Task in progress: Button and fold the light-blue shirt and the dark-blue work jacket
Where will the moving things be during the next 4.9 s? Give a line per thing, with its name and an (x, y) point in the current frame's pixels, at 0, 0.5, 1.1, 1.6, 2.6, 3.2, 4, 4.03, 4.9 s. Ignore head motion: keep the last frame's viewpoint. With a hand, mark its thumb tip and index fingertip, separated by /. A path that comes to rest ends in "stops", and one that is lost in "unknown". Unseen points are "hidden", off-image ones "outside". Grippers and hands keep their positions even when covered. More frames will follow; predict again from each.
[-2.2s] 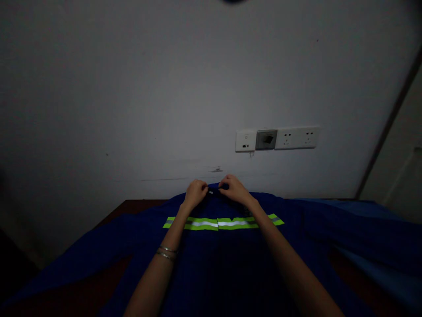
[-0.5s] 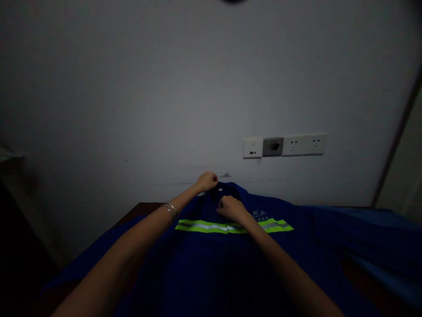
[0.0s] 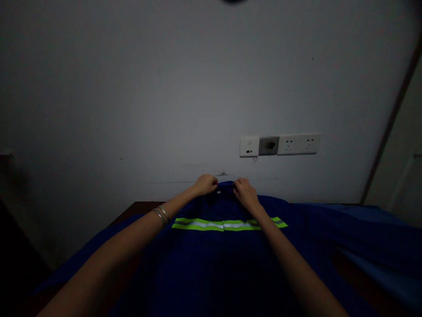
left hand: (216, 186)/(217, 186) (210, 182)/(212, 183) (213, 181)/(215, 182) (237, 207)/(235, 206) (240, 211)/(238, 209) (205, 190)/(205, 189) (202, 191)/(204, 185) (203, 189)/(204, 184) (208, 195)/(205, 189)

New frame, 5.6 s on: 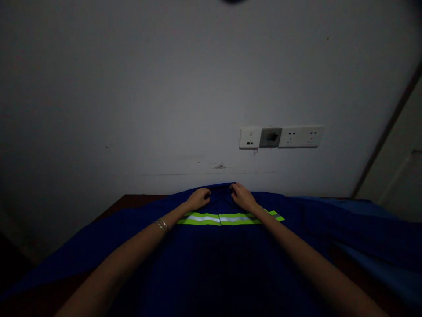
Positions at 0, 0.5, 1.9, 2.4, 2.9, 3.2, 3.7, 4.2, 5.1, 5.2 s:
left hand: (209, 199)/(211, 195) (207, 206)/(214, 204) (214, 216)/(221, 211) (220, 210)/(219, 213) (222, 212)/(220, 213) (221, 213)/(220, 213) (220, 209)/(217, 206) (221, 211)/(215, 205) (186, 194)/(186, 192) (179, 192)/(179, 191)
right hand: (234, 193)/(230, 189) (234, 204)/(228, 203) (234, 213)/(224, 210) (239, 215)/(225, 210) (241, 204)/(239, 203) (245, 208)/(240, 208) (226, 207)/(227, 199) (224, 210)/(227, 200) (225, 208)/(227, 200) (234, 201)/(233, 198)

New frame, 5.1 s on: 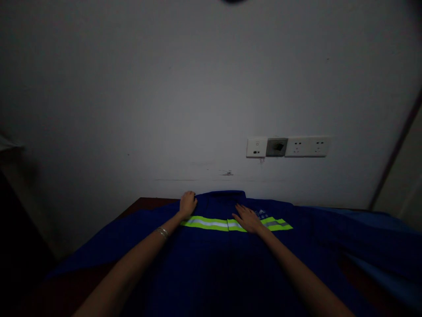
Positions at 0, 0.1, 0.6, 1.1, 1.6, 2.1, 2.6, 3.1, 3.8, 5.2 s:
dark-blue work jacket with reflective stripe: (228, 252) (227, 252) (228, 252) (229, 251) (228, 251) (229, 250) (228, 250) (228, 251) (229, 253) (220, 271)
left hand: (196, 199)/(196, 196) (190, 196)/(189, 195) (189, 198)/(190, 200) (187, 194)/(187, 198) (190, 195)/(192, 196) (203, 195)/(201, 191) (212, 190)/(212, 190) (216, 187)/(211, 186) (214, 185)/(213, 186) (122, 264)/(129, 258)
right hand: (233, 214)/(235, 206) (242, 207)/(241, 204) (259, 200)/(258, 200) (262, 195)/(262, 196) (257, 196)/(259, 197) (245, 197)/(243, 192) (241, 193)/(239, 191) (242, 184)/(243, 185) (243, 185)/(242, 185) (187, 257)/(186, 240)

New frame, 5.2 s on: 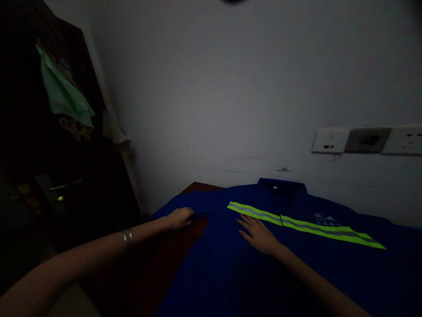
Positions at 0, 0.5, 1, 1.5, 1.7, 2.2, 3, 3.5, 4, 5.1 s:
left hand: (191, 221)/(194, 219) (185, 217)/(187, 220) (166, 213)/(166, 216) (153, 218)/(150, 224) (155, 217)/(152, 224) (162, 215)/(159, 222) (170, 192)/(167, 195) (178, 195)/(173, 199) (162, 219)/(161, 206) (168, 166)/(173, 163)
right hand: (239, 232)/(237, 220) (240, 232)/(237, 221) (240, 233)/(237, 222) (241, 237)/(238, 224) (242, 237)/(238, 224) (241, 237)/(238, 224) (210, 209)/(210, 202) (180, 199)/(178, 194) (182, 198)/(179, 196) unknown

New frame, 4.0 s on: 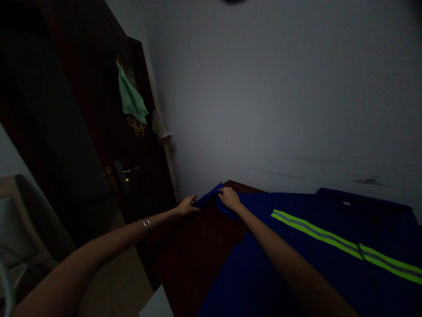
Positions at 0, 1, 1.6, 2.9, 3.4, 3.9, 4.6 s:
dark-blue work jacket with reflective stripe: (335, 287) (332, 292) (368, 306) (367, 312) (373, 313) (369, 309) (393, 308)
left hand: (200, 211)/(198, 198) (209, 161)/(214, 159) (295, 196)/(312, 195) (232, 216)/(241, 211) (255, 226)/(257, 216) (247, 225)/(252, 225) (294, 126)/(300, 97)

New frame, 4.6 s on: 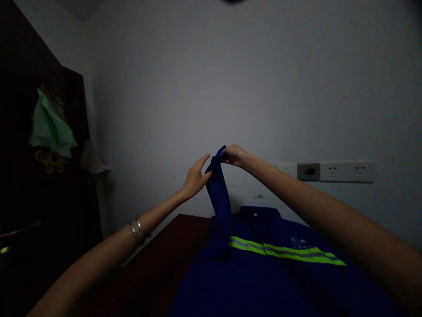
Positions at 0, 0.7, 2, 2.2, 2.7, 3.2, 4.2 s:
dark-blue work jacket with reflective stripe: (264, 280) (254, 265) (254, 265) (255, 265) (255, 266) (255, 265) (263, 289)
left hand: (211, 171)/(212, 154) (196, 163)/(198, 163) (196, 168)/(198, 169) (196, 169)/(198, 170) (197, 171)/(199, 170) (197, 173)/(198, 173) (210, 135)/(210, 133)
right hand: (220, 156)/(221, 150) (215, 156)/(214, 150) (219, 161)/(220, 159) (220, 161)/(219, 159) (219, 156)/(220, 157) (220, 157)/(221, 156) (220, 131)/(220, 135)

